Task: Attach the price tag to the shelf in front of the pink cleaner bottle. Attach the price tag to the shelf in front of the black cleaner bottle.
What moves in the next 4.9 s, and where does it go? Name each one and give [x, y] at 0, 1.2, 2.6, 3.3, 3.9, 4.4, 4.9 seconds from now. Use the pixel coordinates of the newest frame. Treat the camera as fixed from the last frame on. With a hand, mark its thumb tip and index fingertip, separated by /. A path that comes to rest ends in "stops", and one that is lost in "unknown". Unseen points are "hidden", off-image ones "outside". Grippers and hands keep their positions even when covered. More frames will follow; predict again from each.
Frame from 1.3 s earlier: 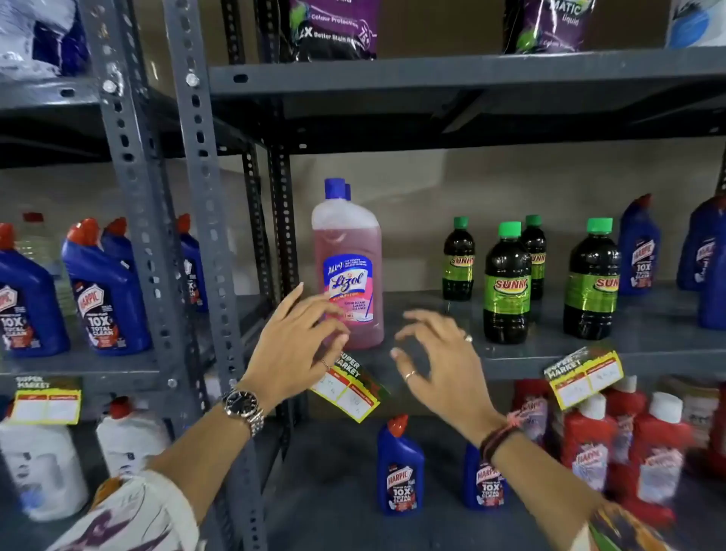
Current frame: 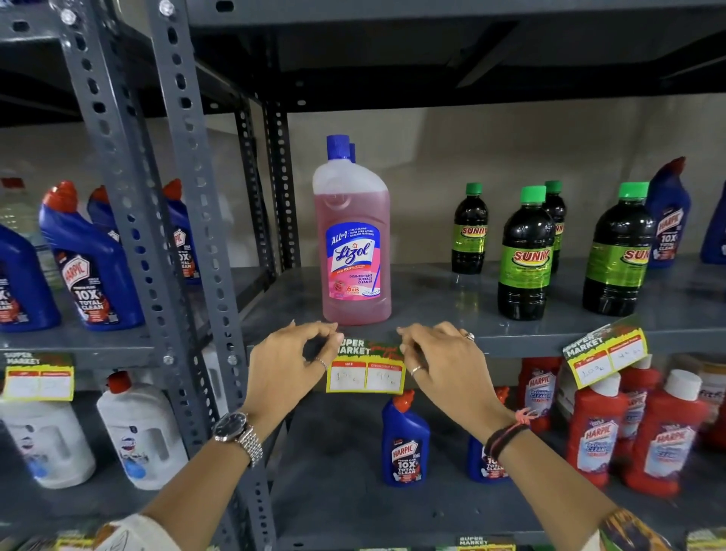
yellow supermarket price tag: [365, 366] [364, 366] [384, 366] [384, 366] [384, 366] [384, 366] hidden
yellow price tag marked 85: [606, 352] [606, 352] [619, 355] [613, 365] [605, 360] stops
left hand: [339, 336]/[335, 339] [339, 348]/[323, 338] [580, 330]/[561, 334] [577, 342]/[568, 343] [590, 333]/[556, 327] [568, 340]/[571, 325] outside
right hand: [407, 349]/[410, 351] [389, 347]/[401, 335] [648, 323]/[649, 327] [647, 344]/[647, 345] [613, 333]/[632, 322] [674, 331]/[678, 316] outside

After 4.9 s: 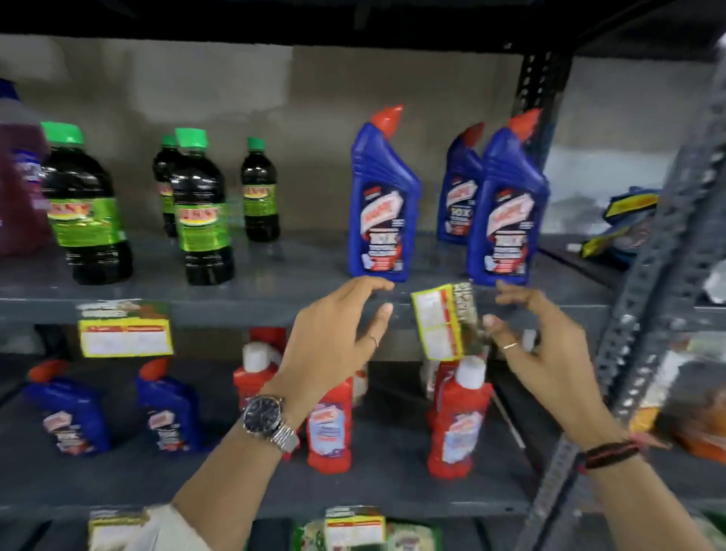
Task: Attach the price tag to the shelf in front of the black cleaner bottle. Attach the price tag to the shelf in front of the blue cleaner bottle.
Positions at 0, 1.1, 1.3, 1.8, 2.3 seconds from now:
yellow price tag marked 120/90: [446, 322] [459, 363] [459, 342] stops
left hand: [389, 307]/[390, 286] [442, 331]/[428, 332] [442, 313]/[429, 315] [443, 308]/[422, 313] [432, 312]/[416, 300]
right hand: [488, 320]/[500, 299] [499, 346]/[498, 345] [500, 323]/[501, 323] [475, 312]/[501, 299] [494, 309]/[510, 304]

